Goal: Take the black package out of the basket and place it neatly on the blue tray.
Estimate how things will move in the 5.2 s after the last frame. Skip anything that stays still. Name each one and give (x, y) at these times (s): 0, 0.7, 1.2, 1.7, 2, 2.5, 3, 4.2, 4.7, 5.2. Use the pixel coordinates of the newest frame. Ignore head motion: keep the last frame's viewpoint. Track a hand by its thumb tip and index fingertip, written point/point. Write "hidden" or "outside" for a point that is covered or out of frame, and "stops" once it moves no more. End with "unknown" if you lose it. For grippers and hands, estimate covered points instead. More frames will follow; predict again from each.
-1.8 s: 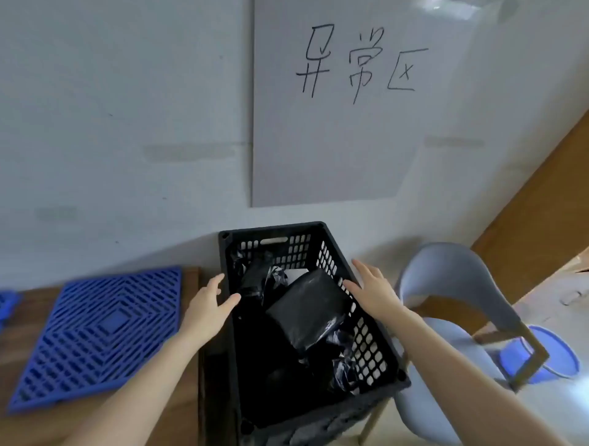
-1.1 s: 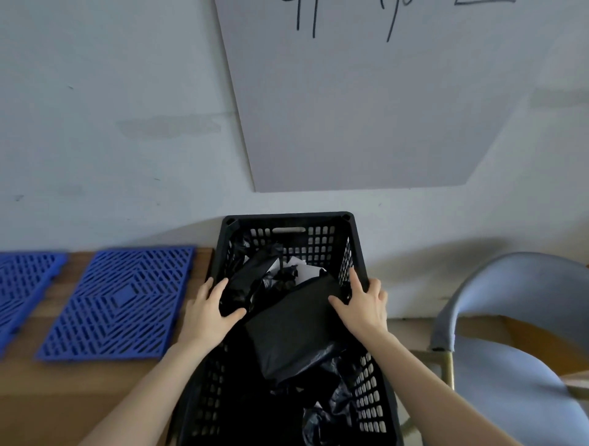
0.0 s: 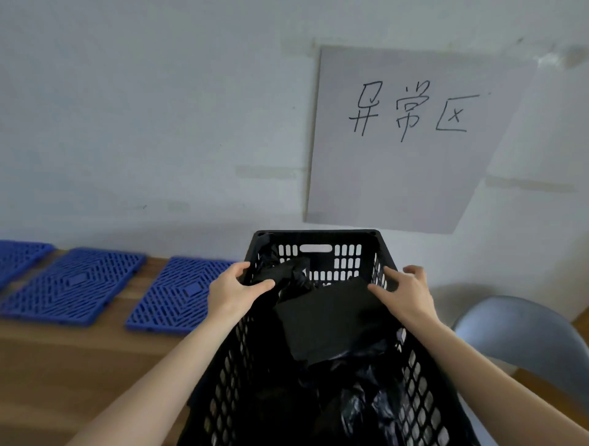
black plastic basket: (322, 354) (89, 418) outside outside outside outside (276, 435) stops
flat matte black package: (331, 320) (331, 320) (331, 320) (331, 320) (331, 320) (331, 320) outside outside outside outside
left hand: (273, 279)/(249, 263) outside outside outside outside outside outside outside outside outside
right hand: (370, 285)/(382, 270) (165, 274)/(181, 254) (9, 283)/(18, 265) (3, 277)/(4, 263) (3, 268)/(6, 257) (4, 271)/(6, 254) outside/(21, 294) outside outside outside

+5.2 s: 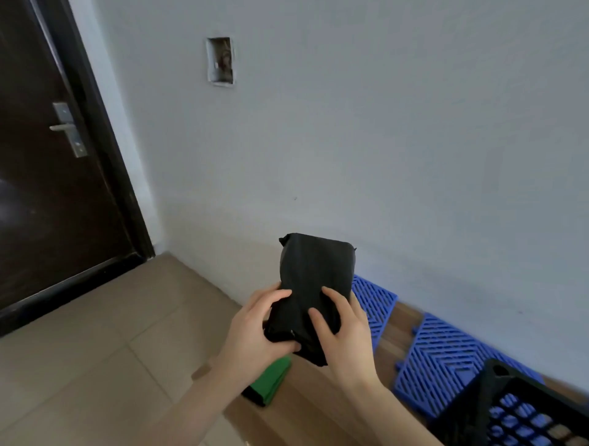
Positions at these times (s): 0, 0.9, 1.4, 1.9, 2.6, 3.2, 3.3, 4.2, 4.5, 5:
flat matte black package: (313, 292) (325, 305) (330, 294) (329, 288) (326, 281) stops
left hand: (298, 348)/(291, 294) (301, 300)/(310, 280) (307, 290)/(315, 272) (308, 287)/(315, 266) (458, 323)/(467, 312) outside outside outside outside outside
right hand: (313, 309)/(324, 285) (314, 290)/(327, 280) (318, 281)/(331, 271) (328, 278)/(340, 272) (490, 324)/(493, 310) outside outside outside outside unknown

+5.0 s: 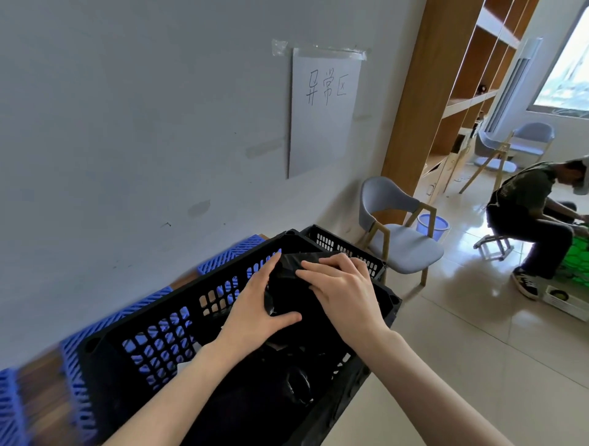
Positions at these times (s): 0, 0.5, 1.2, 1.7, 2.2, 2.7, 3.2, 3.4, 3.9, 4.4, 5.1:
long glossy black package: (299, 299) (219, 294) outside outside outside outside outside outside outside stops
left hand: (303, 316)/(279, 252) (217, 306)/(156, 240) outside outside outside outside outside outside outside (132, 354)/(135, 327) (247, 340)/(245, 308)
right hand: (306, 284)/(298, 272) (223, 238)/(204, 219) outside outside outside outside outside outside outside (175, 328)/(174, 307) (270, 336)/(252, 316)

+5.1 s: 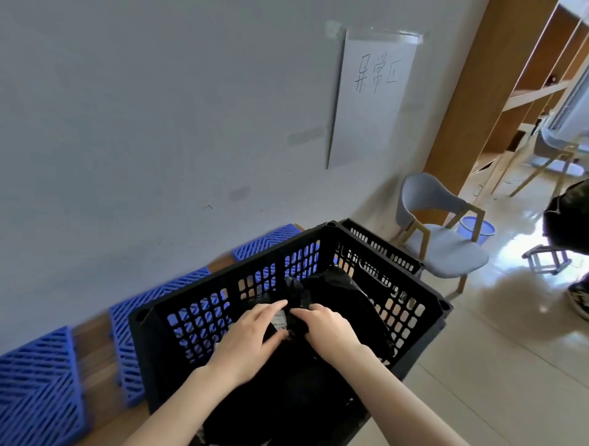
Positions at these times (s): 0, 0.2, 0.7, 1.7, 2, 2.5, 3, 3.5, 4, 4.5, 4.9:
small wrinkled black package: (299, 299) (291, 304) (262, 309) (68, 336) outside outside outside outside stops
black package with white shipping label: (278, 320) (278, 320) (278, 320) (278, 320) (278, 320) (278, 320) (278, 320) (278, 320) (278, 320) (276, 322) (271, 304)
left hand: (287, 328)/(286, 296) (281, 321)/(278, 291) (237, 305)/(233, 285) outside outside outside outside outside (208, 324)/(201, 288) (275, 342)/(263, 307) (274, 342)/(264, 298)
right hand: (308, 327)/(291, 304) (308, 320)/(290, 305) (261, 353)/(228, 344) outside outside outside outside outside (240, 316)/(236, 295) (273, 332)/(281, 308) (271, 323)/(279, 288)

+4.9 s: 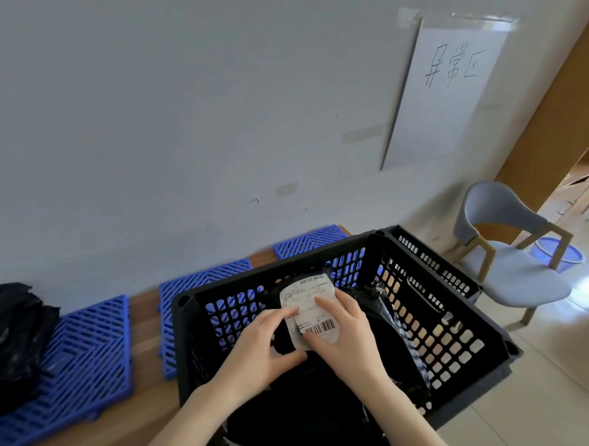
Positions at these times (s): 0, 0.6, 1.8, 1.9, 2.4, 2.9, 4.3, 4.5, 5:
black package with white shipping label: (306, 311) (169, 266) outside outside outside stops
plump black package: hidden hidden hidden hidden hidden (287, 373) (230, 330) (177, 294) (51, 300)
left hand: (306, 354)/(300, 306) (166, 320)/(150, 269) outside outside outside (150, 330)/(156, 309) (193, 334)/(179, 292) (103, 334)/(60, 291) (28, 343)/outside
right hand: (305, 333)/(317, 296) (163, 302)/(176, 255) outside outside outside (181, 313)/(177, 291) (260, 330)/(245, 299) (217, 279)/(199, 259) (105, 281)/(93, 273)

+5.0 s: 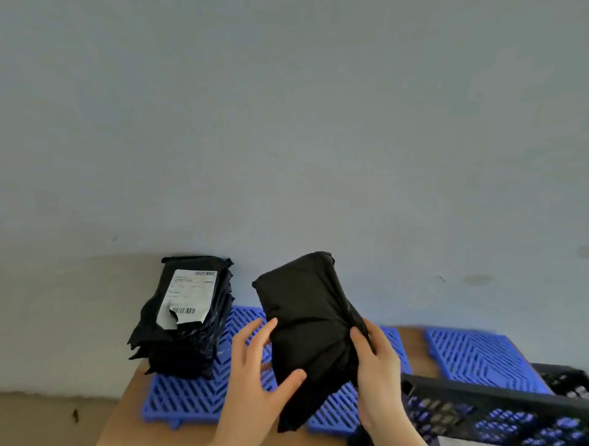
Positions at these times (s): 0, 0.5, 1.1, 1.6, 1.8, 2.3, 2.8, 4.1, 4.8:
plump black package: (308, 331) (257, 349) (260, 338) (259, 335) (260, 330) (255, 337) stops
crumpled black package with white and teal patch: outside outside outside outside outside outside outside outside (415, 346)
left hand: (304, 377)/(279, 322) (261, 383)/(254, 345) (260, 374)/(259, 345) (250, 419)/(248, 375) (253, 384)/(250, 348) (285, 357)/(285, 338) (491, 441)/(494, 410) outside (359, 332)/(349, 290)
right hand: (351, 332)/(348, 322) (285, 357)/(284, 352) (272, 364)/(280, 342) (260, 378)/(264, 347) (259, 371)/(263, 342) (304, 338)/(307, 313) (538, 445)/(527, 410) outside (447, 348)/(441, 320)

